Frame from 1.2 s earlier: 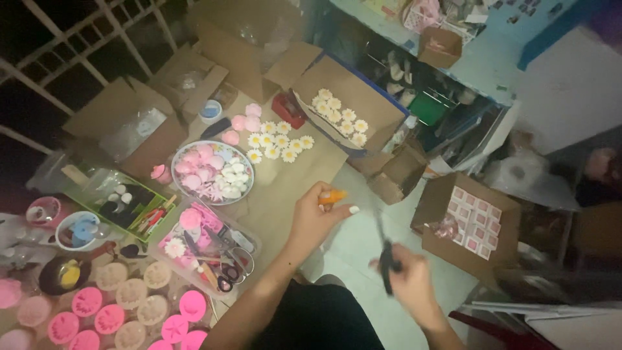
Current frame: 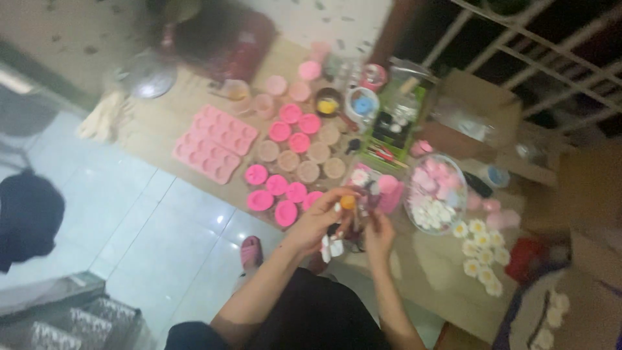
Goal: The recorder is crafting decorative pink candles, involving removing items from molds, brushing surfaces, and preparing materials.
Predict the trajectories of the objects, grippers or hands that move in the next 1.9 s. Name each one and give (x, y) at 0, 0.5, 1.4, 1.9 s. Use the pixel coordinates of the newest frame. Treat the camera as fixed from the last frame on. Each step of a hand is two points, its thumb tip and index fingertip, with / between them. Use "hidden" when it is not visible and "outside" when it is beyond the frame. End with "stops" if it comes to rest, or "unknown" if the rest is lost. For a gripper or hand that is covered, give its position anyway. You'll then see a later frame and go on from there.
small orange dye bottle: (348, 202) (208, 182) (269, 106) (269, 108)
bunch of small white and dark dye bottles: (332, 243) (159, 213) (146, 141) (155, 133)
left hand: (340, 206)/(356, 196) (176, 186)/(187, 172) (147, 124)/(161, 122) (159, 117)/(172, 118)
right hand: (370, 220)/(369, 211) (223, 192)/(231, 178) (272, 109)/(274, 104) (268, 111)/(273, 105)

